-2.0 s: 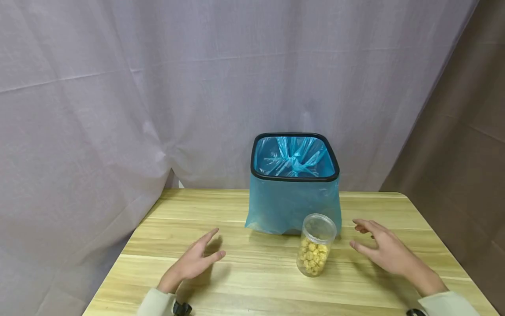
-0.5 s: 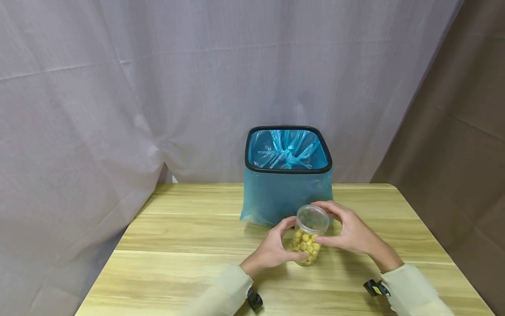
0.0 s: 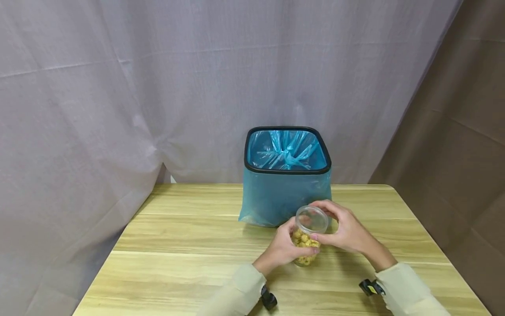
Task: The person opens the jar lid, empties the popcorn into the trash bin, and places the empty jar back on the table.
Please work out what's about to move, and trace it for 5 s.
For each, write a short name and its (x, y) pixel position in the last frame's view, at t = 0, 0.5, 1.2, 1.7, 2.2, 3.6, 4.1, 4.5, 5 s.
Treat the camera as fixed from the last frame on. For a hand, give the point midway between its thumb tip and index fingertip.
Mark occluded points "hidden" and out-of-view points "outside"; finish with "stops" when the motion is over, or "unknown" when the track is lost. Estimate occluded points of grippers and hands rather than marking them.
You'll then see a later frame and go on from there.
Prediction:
clear plastic jar: (308, 239) (298, 235) (268, 242) (260, 244) (261, 245) (258, 247) (258, 251) (256, 258) (252, 261)
clear round jar lid: (312, 219) (306, 222) (289, 235) (282, 238) (283, 239) (279, 241) (280, 246) (278, 252) (277, 254)
yellow popcorn: (305, 245) (293, 241) (265, 246) (256, 248) (259, 249) (254, 252) (255, 258) (252, 261) (249, 266)
left hand: (322, 233) (312, 233) (282, 238) (274, 241) (275, 243) (270, 248) (273, 253) (273, 258) (272, 264)
right hand: (317, 220) (312, 223) (299, 229) (290, 236) (288, 239) (283, 242) (283, 246) (283, 251) (282, 255)

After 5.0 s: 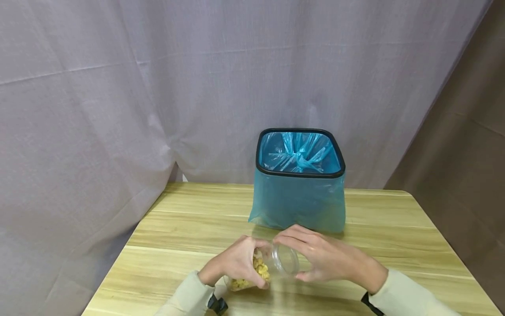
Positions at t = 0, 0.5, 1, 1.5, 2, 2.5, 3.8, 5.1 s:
right hand: (292, 260) (293, 249) (294, 250) (294, 254) stops

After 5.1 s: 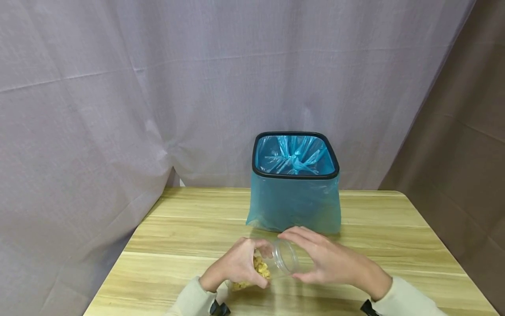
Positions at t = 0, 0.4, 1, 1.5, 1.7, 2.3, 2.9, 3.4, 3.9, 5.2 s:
clear plastic jar: (260, 263) (259, 263) (260, 263) (262, 263) (262, 263) (261, 264) (253, 262) (239, 259) (223, 260) (209, 256)
clear round jar lid: (286, 256) (283, 253) (285, 256) (288, 254) (288, 254) (288, 256) (306, 251) (321, 254) (326, 272) (330, 279)
yellow popcorn: (258, 269) (257, 268) (258, 268) (260, 268) (260, 268) (258, 269) (250, 268) (235, 264) (220, 265) (205, 261)
left hand: (279, 267) (278, 268) (280, 267) (281, 268) (281, 268) (280, 270) (272, 266) (259, 260) (243, 259) (229, 253)
right hand: (292, 255) (289, 248) (289, 255) (290, 253) (290, 255) (292, 256) (309, 250) (323, 253) (329, 262) (340, 266)

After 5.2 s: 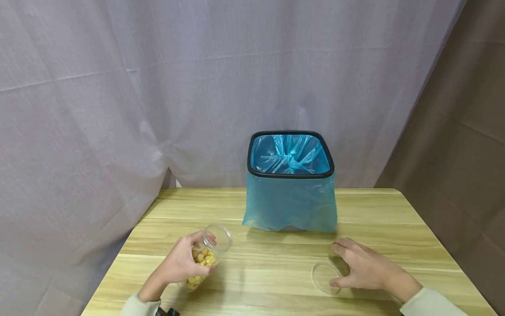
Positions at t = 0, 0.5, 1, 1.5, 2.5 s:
clear plastic jar: (205, 256) (202, 222) (216, 175) (225, 154) (230, 136)
yellow popcorn: (201, 262) (199, 227) (212, 180) (221, 159) (217, 136)
left hand: (225, 254) (220, 221) (230, 175) (236, 154) (250, 137)
right hand: (337, 265) (352, 201) (335, 157) (326, 158) unknown

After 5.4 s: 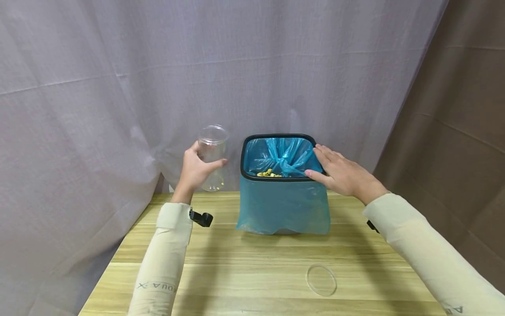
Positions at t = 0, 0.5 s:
clear plastic jar: (212, 159) (213, 194)
left hand: (230, 153) (228, 187)

